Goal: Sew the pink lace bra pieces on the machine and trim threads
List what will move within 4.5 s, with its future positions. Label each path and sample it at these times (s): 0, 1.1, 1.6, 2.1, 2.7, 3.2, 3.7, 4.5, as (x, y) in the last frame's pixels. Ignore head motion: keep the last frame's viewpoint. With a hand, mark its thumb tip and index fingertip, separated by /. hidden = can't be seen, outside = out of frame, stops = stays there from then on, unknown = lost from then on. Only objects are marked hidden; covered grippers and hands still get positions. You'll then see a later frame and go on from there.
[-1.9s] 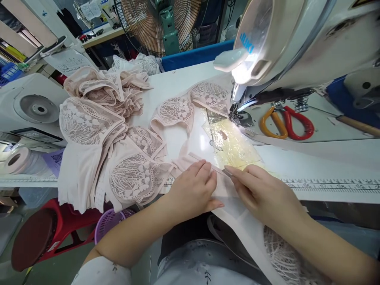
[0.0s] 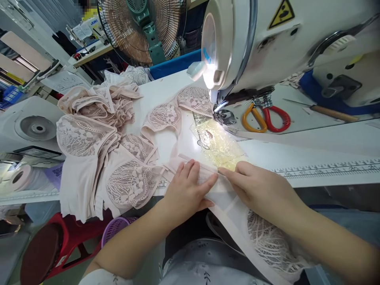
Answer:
pale pink lace bra: (240, 220) (225, 200) (191, 162) (215, 187) (225, 211) (228, 205) (231, 203) (232, 200)
small flat metal blade: (218, 172) (234, 180) (227, 173) (222, 167) (204, 164) (221, 171) (227, 172) (229, 171)
left hand: (214, 206)/(216, 175) (225, 198)/(213, 171) (213, 178)/(213, 166) (226, 203)/(213, 171) (229, 211)/(215, 174) (230, 212)/(218, 173) (227, 212)/(219, 174) (225, 210)/(218, 173)
right hand: (231, 178)/(222, 173) (240, 182)/(238, 189) unknown

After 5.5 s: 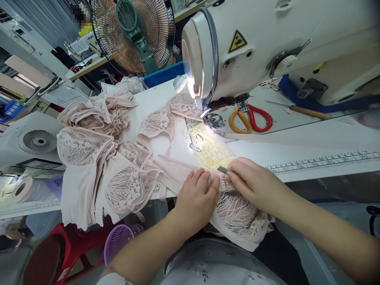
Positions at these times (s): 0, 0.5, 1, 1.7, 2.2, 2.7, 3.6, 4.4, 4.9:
pale pink lace bra: (226, 206) (228, 205) (228, 204) (228, 203) (229, 204) (231, 203) (233, 203) (200, 195) (196, 193)
small flat metal blade: (223, 169) (220, 172) (222, 172) (224, 173) (226, 173) (229, 174) (236, 175) (221, 166) (205, 163)
left hand: (219, 194)/(218, 177) (216, 190)/(219, 177) (215, 191)/(220, 176) (215, 191)/(220, 176) (215, 190)/(223, 176) (216, 189)/(225, 175) (215, 189)/(225, 175) (189, 170)/(191, 167) (222, 202)/(211, 169)
right hand: (229, 172)/(229, 180) (236, 175)/(229, 178) (236, 174)/(229, 176) (240, 176)/(230, 179) (242, 175)/(234, 178) (249, 176)/(239, 181) (258, 179)/(246, 182) (228, 167)/(232, 177) (214, 165)/(209, 164)

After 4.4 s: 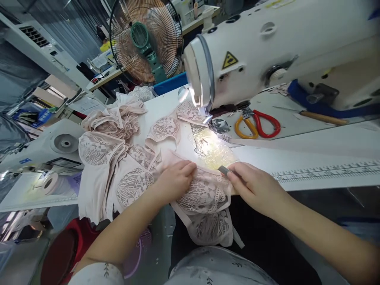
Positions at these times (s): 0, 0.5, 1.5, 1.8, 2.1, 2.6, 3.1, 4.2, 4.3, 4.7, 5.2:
pale pink lace bra: (202, 198) (199, 196) (206, 185) (207, 189) (209, 188) (207, 185) (208, 185) (209, 186) (208, 187) (206, 198) (212, 201)
small flat metal blade: (223, 170) (209, 167) (224, 168) (216, 168) (215, 168) (225, 169) (226, 169) (227, 167) (232, 168) (217, 163) hidden
left hand: (192, 174)/(195, 171) (226, 207)/(215, 173) (226, 207)/(216, 174) (235, 215)/(217, 174) (234, 213)/(220, 173) (231, 210)/(223, 174) (230, 208)/(223, 174) (229, 207)/(223, 174) (228, 208)/(223, 174) (234, 221)/(227, 185) (207, 194)/(200, 178)
right hand: (229, 172)/(234, 182) (217, 169)/(213, 169) (239, 172)/(232, 176) (229, 171)/(221, 172) (227, 170)/(220, 172) (240, 172)/(236, 178) (241, 169)/(235, 175) (243, 168)/(237, 173) (247, 169)/(241, 173) (223, 172)/(230, 178) (222, 171)/(218, 177)

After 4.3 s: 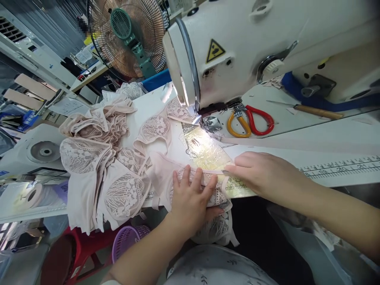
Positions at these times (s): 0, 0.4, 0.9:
pale pink lace bra: (201, 192) (199, 203) (205, 206)
small flat metal blade: (225, 171) (209, 166) hidden
left hand: (222, 212)/(215, 177) (228, 227)/(220, 189) (200, 200)/(192, 182)
right hand: (240, 172)/(234, 176) (215, 176)/(222, 182) (214, 174)/(211, 181)

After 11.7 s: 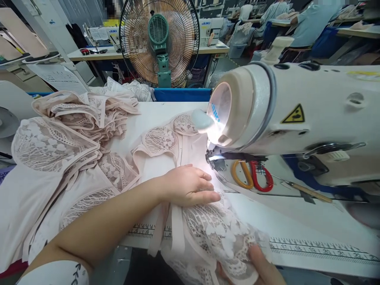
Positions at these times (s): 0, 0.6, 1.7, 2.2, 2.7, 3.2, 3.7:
pale pink lace bra: (208, 230) (199, 219) (199, 207) (201, 204) (197, 202) (195, 199) (191, 196)
left hand: (220, 199)/(213, 196) (216, 199)/(210, 192) (212, 198)/(208, 180) (217, 199)/(211, 176) (210, 196)/(208, 172) (208, 192)/(206, 167) (207, 186)/(203, 160)
right hand: (249, 233)/(215, 215) (238, 214)/(201, 199) (227, 206)/(199, 196) (225, 203)/(195, 183) (223, 201)/(194, 182) (224, 202)/(194, 189) (216, 198)/(193, 180)

